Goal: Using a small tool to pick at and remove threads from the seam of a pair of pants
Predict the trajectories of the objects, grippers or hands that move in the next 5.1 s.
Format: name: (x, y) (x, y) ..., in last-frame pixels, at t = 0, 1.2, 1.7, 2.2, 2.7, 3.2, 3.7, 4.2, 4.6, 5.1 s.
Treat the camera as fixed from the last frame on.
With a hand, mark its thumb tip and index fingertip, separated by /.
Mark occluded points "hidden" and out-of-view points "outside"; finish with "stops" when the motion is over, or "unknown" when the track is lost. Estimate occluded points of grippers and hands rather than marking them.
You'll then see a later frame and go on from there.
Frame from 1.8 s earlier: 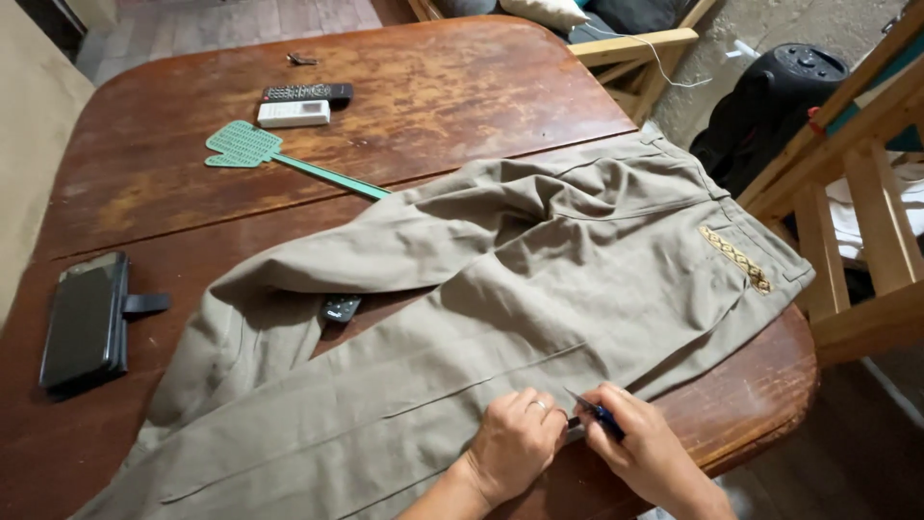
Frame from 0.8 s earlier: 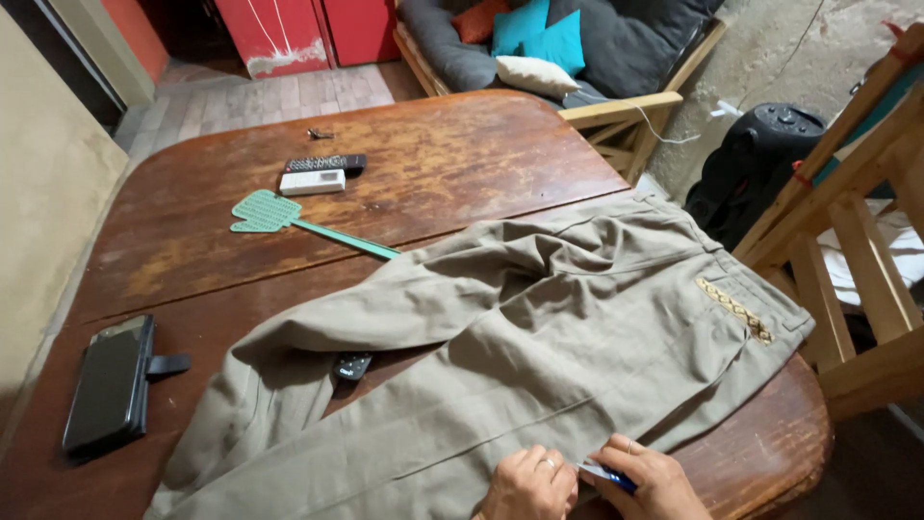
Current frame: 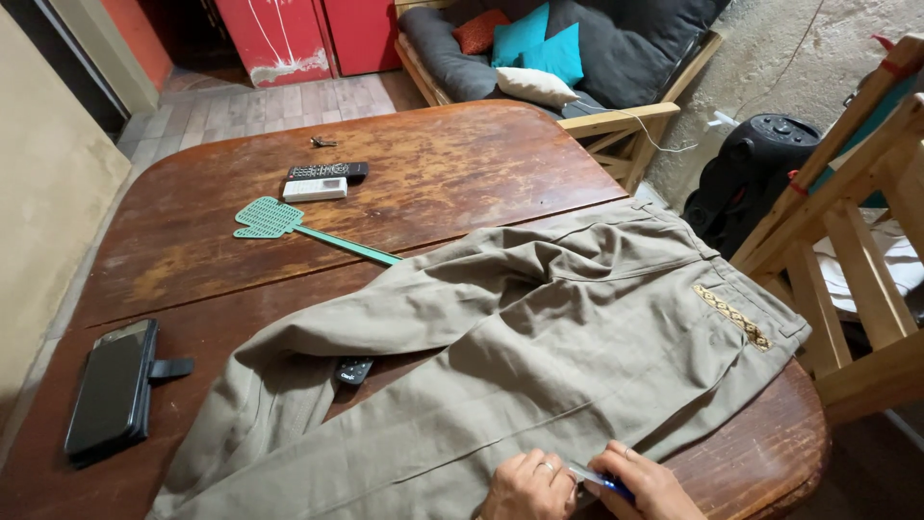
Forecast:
small blue thread snips: (601, 480) (608, 483) (611, 512) (592, 478) (723, 459) outside (589, 505) (518, 503) (506, 505) (504, 503)
khaki pants: (505, 373) (498, 381) (502, 377) (503, 377) (497, 381) (498, 380) (484, 386) stops
left hand: (575, 480)/(561, 487) (564, 476)/(556, 476) (560, 465)/(555, 477) (552, 489)/(538, 471) (536, 485)/(531, 480) (502, 500)/(502, 494) (480, 510)/(476, 515) (471, 498)/(473, 503) stops
right hand: (591, 485)/(594, 475) (592, 490)/(581, 468) (592, 515)/(585, 515) (576, 484)/(573, 497) (705, 465)/(704, 463) outside/(908, 481) outside/(574, 515) (500, 506)/outside (490, 508)/outside (489, 509)/outside

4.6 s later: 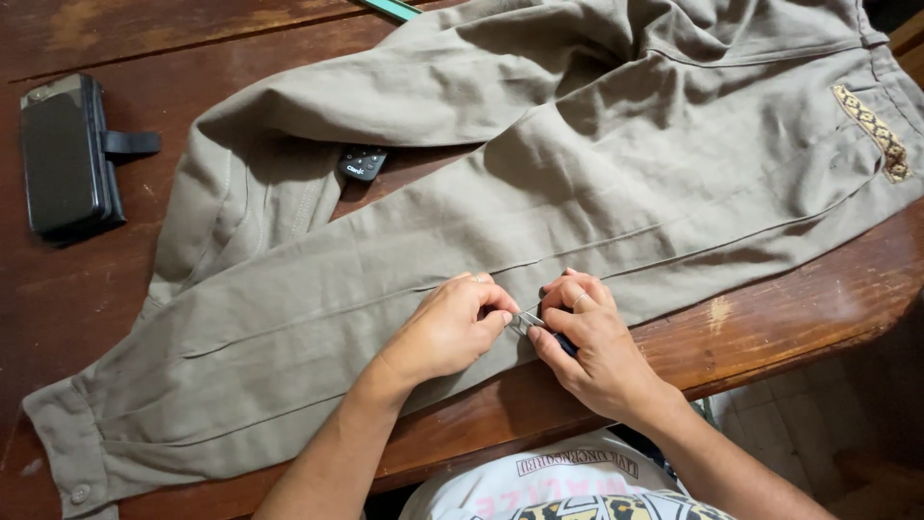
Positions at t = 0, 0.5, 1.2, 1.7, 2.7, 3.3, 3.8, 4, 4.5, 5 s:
small blue thread snips: (547, 331) (543, 327) (540, 324) (610, 294) (610, 314) (607, 308) (640, 279) (628, 304) (624, 325) (649, 308)
left hand: (506, 315)/(507, 323) (506, 313)/(504, 324) (503, 308)/(500, 323) (508, 312)/(506, 323) (572, 297)/(571, 303) (572, 295)/(567, 309) (572, 296)/(571, 308) (572, 296)/(570, 306) (575, 330)/(571, 309) (545, 348)/(556, 301)
right hand: (529, 332)/(551, 348) (526, 332)/(546, 344) (523, 324)/(545, 337) (606, 297)/(606, 326) (591, 313)/(613, 331) (591, 306)/(610, 325) (639, 282)/(620, 289) (594, 306)/(595, 291) (597, 328)/(593, 331) (615, 311)/(593, 309)

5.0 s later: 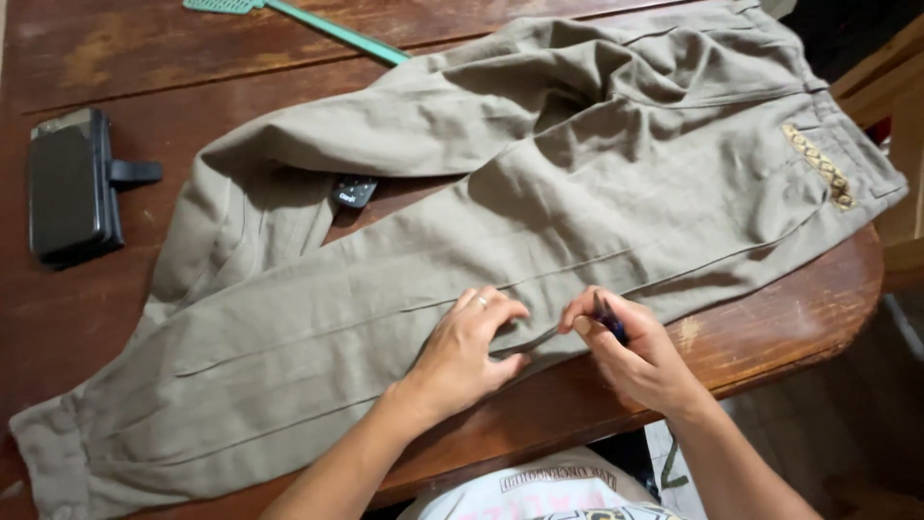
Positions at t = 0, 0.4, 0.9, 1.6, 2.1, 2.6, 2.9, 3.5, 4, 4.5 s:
small blue thread snips: (611, 321) (561, 328) (562, 324) (560, 345) (551, 324) (558, 327) (570, 291) (598, 272) (512, 328) (510, 333)
left hand: (520, 362)/(529, 317) (512, 369)/(513, 306) (511, 362)/(514, 316) (525, 354)/(528, 332) (526, 335)/(509, 340) (517, 332)/(502, 328) (498, 341)/(497, 323) (478, 323)/(483, 325) stops
right hand: (580, 324)/(561, 323) (536, 340)/(537, 330) (534, 347)/(543, 327) (550, 354)/(553, 359) (532, 332)/(517, 342) (545, 334)/(542, 334) (542, 303)/(536, 305) (587, 281)/(568, 272) (504, 337)/(526, 355) (499, 338)/(520, 358)

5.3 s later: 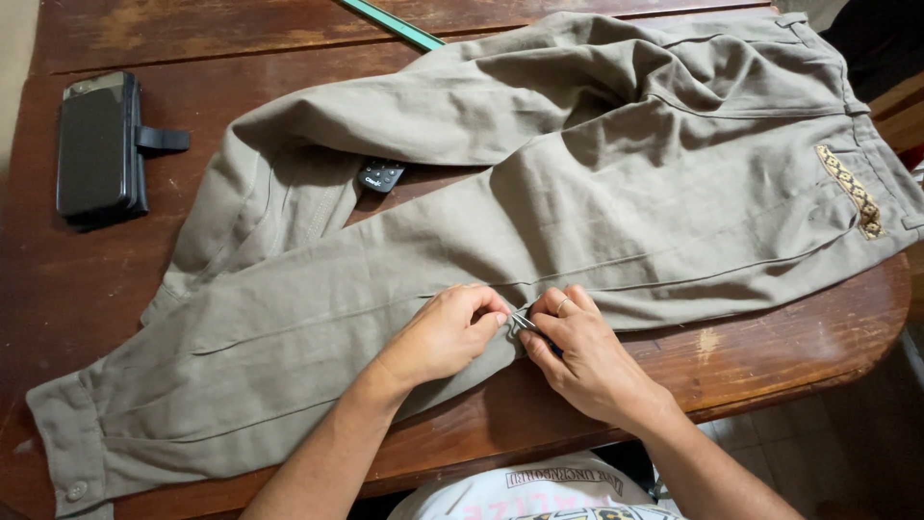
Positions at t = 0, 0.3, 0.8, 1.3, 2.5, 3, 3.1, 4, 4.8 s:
small blue thread snips: (536, 329) (532, 326) (530, 328) (537, 328) (612, 304) (577, 310) (583, 310) (569, 317) (638, 294)
left hand: (502, 314)/(504, 325) (501, 312)/(502, 324) (504, 310)/(501, 326) (502, 316)/(498, 331) (532, 339)/(519, 314) (544, 331)/(545, 312) (541, 331)/(536, 313) (546, 324)/(535, 329) (527, 354)/(530, 327)
right hand: (522, 335)/(541, 357) (525, 331)/(539, 350) (520, 332)/(540, 351) (521, 336)/(543, 351) (594, 299)/(585, 312) (558, 319)/(553, 317) (557, 320)/(554, 314) (551, 319)/(538, 335) (596, 310)/(590, 293)

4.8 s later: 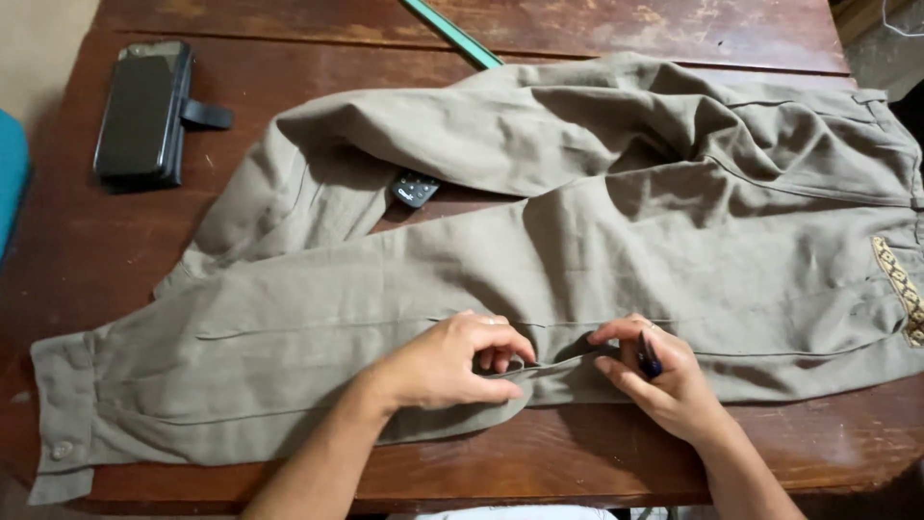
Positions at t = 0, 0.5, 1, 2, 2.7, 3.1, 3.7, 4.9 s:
small blue thread snips: (647, 354) (635, 381) (671, 394) (531, 424) (525, 420) stops
khaki pants: (556, 256) (559, 265) (558, 277) stops
left hand: (521, 395)/(529, 367) (518, 382)/(512, 377) (456, 394)/(458, 405) (485, 383)/(479, 395) (492, 390)/(479, 395) (493, 391)/(488, 390) (495, 388)/(486, 394) (496, 389)/(488, 398)
right hand: (600, 361)/(597, 342) (598, 376)/(600, 372) (632, 378)/(634, 384) (516, 425)/(513, 443) (512, 422)/(503, 436) stops

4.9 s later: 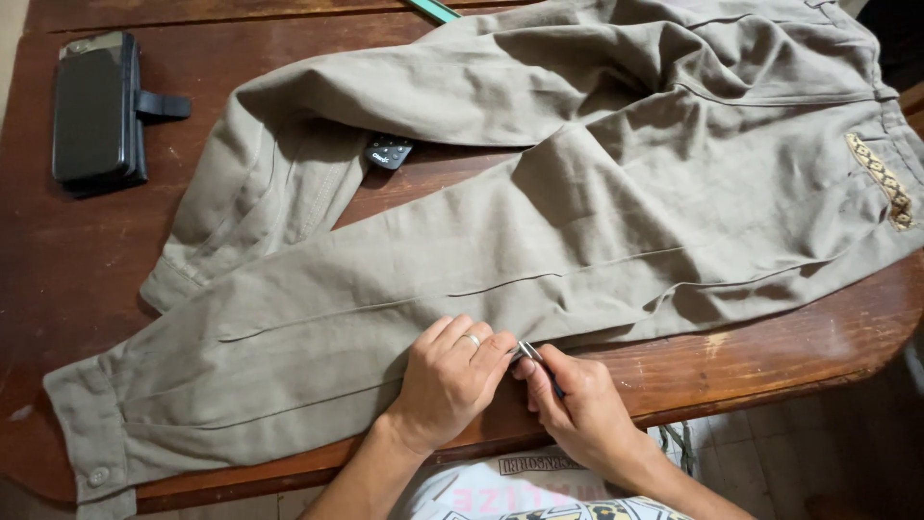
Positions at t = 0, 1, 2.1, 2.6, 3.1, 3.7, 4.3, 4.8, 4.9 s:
small blue thread snips: (537, 361) (602, 344) (639, 343) (631, 345) (608, 374) (582, 387) (575, 374) (545, 432) (532, 445)
left hand: (510, 337)/(504, 347) (586, 316)/(573, 322) (689, 409)/(652, 405) unknown
right hand: (526, 367)/(529, 385) (591, 347)/(587, 371) (596, 333)/(594, 316) (607, 337)/(605, 338) (586, 378)/(583, 390) (567, 396)/(561, 409) (547, 384)/(555, 360) (534, 421)/(510, 425) (523, 436)/(498, 438)

